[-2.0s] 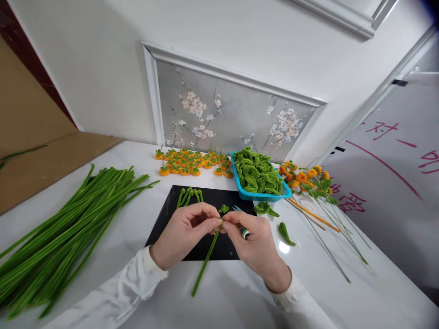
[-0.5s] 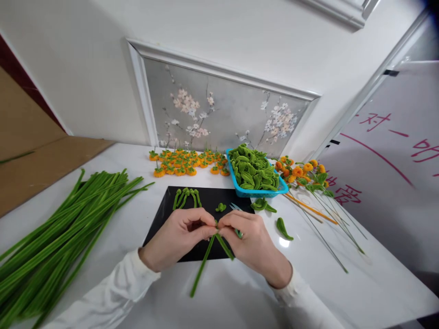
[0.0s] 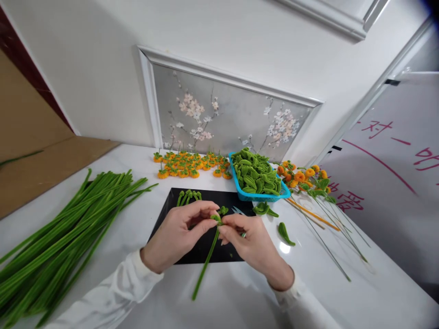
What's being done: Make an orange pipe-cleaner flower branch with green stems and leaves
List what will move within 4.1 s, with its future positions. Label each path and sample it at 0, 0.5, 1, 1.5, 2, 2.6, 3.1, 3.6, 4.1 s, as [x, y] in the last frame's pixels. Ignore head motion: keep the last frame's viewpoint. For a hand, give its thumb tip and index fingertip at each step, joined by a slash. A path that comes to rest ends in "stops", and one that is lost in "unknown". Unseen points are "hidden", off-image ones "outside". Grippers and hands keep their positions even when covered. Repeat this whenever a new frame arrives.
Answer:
short green pipe cleaner: [217, 220] [214, 219] [212, 219] [219, 221] [218, 217] [209, 208] [204, 201] stops
short green pipe cleaner: [205, 265] [205, 265] [205, 265] [205, 265] [205, 265] [205, 265] [205, 265] [205, 265] [217, 247]
left hand: [216, 222]/[219, 210] [219, 222]/[221, 219] [218, 221]/[218, 227] [218, 222]/[225, 219] [219, 225]/[218, 218] [213, 232]/[208, 239] [223, 261]/[225, 268] [196, 213]/[203, 214] [214, 252]/[215, 257]
right hand: [222, 228]/[218, 229] [221, 229]/[216, 232] [216, 231]/[211, 237] [218, 226]/[214, 243] [211, 230]/[206, 241] [212, 213]/[215, 217] [207, 204]/[207, 207] [227, 202]/[223, 200] [228, 216]/[219, 214]

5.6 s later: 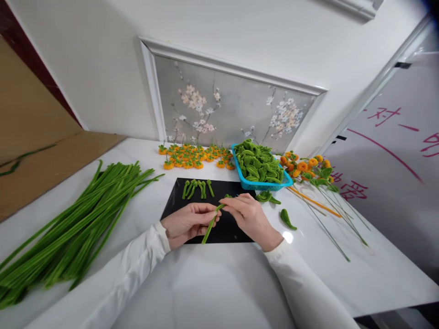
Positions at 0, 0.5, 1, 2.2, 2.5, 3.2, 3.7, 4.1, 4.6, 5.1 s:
short green pipe cleaner: [217, 211] [216, 207] [215, 213] [213, 213] [213, 217] [209, 214] [207, 214] [207, 211] [212, 202] [212, 207]
left hand: [220, 214]/[222, 216] [217, 209]/[218, 212] [220, 210]/[217, 211] [219, 211]/[220, 207] [218, 210]/[218, 208] [218, 209]/[216, 206] [219, 204]/[220, 205] [218, 203]/[216, 211] [215, 202]/[215, 200] [215, 211]/[219, 211]
right hand: [225, 206]/[219, 203] [222, 209]/[216, 219] [216, 213]/[221, 224] [222, 211]/[219, 222] [221, 212]/[216, 220] [222, 210]/[215, 212] [221, 211]/[213, 215] [218, 212]/[210, 216] [219, 211]/[215, 208] [222, 209]/[219, 212]

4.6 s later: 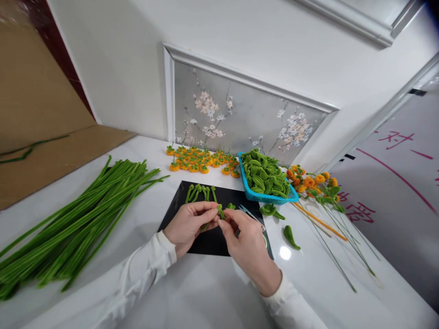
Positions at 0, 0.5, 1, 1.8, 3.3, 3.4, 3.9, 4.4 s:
short green pipe cleaner: [220, 212] [220, 217] [224, 218] [221, 214] [223, 210] [225, 215] [228, 224] [228, 223]
left hand: [222, 211]/[221, 208] [220, 220]/[224, 220] [223, 223]/[221, 217] [218, 212]/[220, 205] [223, 209]/[216, 198] [224, 211]/[218, 199] [227, 219]/[222, 205] [229, 220]/[227, 223]
right hand: [224, 221]/[220, 216] [227, 219]/[224, 221] [226, 214]/[227, 219] [232, 217]/[223, 219] [229, 217]/[226, 226] [229, 217]/[227, 227] [231, 214]/[223, 217] [232, 216]/[227, 209]

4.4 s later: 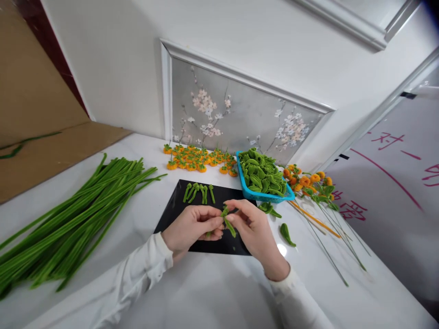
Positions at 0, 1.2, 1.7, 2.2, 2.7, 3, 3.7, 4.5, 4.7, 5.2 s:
short green pipe cleaner: [226, 221] [217, 209] [216, 211] [220, 222] [220, 218] [223, 226] [225, 216] [221, 210] [222, 211] [226, 221]
left hand: [227, 219]/[224, 221] [218, 209]/[219, 210] [221, 210]/[221, 214] [224, 220]/[220, 237] [226, 219]/[227, 226] [227, 227]/[227, 243] [227, 219]/[229, 219] [222, 211]/[226, 210] [219, 214]/[225, 213] [224, 223]/[229, 237]
right hand: [230, 214]/[225, 208] [231, 218]/[223, 213] [229, 219]/[222, 216] [225, 215]/[221, 219] [230, 217]/[221, 223] [222, 214]/[217, 222] [231, 210]/[233, 217] [229, 214]/[226, 218] [227, 214]/[224, 218] [224, 210]/[228, 220]

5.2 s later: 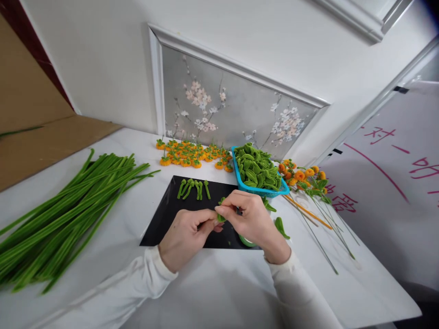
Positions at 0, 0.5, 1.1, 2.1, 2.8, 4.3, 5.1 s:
short green pipe cleaner: [220, 218] [218, 209] [214, 205] [213, 209] [214, 213] [216, 212] [214, 209]
left hand: [218, 219]/[223, 233] [220, 212]/[224, 214] [217, 209]/[221, 203] [218, 209]/[221, 212] [222, 215]/[225, 224] [216, 218]/[226, 225] [218, 209]/[219, 214]
right hand: [218, 207]/[222, 216] [224, 205]/[225, 220] [222, 210]/[220, 220] [227, 206]/[219, 211] [222, 213]/[216, 220] [218, 216]/[217, 215] [227, 208]/[226, 209]

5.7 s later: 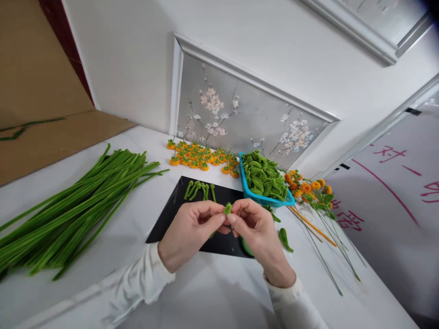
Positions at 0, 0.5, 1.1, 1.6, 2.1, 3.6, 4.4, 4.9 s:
short green pipe cleaner: [227, 211] [229, 214] [229, 211] [225, 213] [225, 213] [234, 214] [230, 213] [234, 221]
left hand: [231, 217]/[235, 222] [226, 220]/[237, 220] [225, 221]/[237, 222] [228, 214]/[229, 224] [229, 218]/[228, 233] [238, 221]/[239, 225] [233, 213]/[231, 213] [234, 216]/[232, 209]
right hand: [228, 215]/[232, 215] [227, 220]/[233, 219] [229, 217]/[234, 217] [238, 215]/[228, 214] [235, 223]/[225, 219] [244, 212]/[235, 208] [237, 216]/[235, 213] [239, 217]/[234, 219]

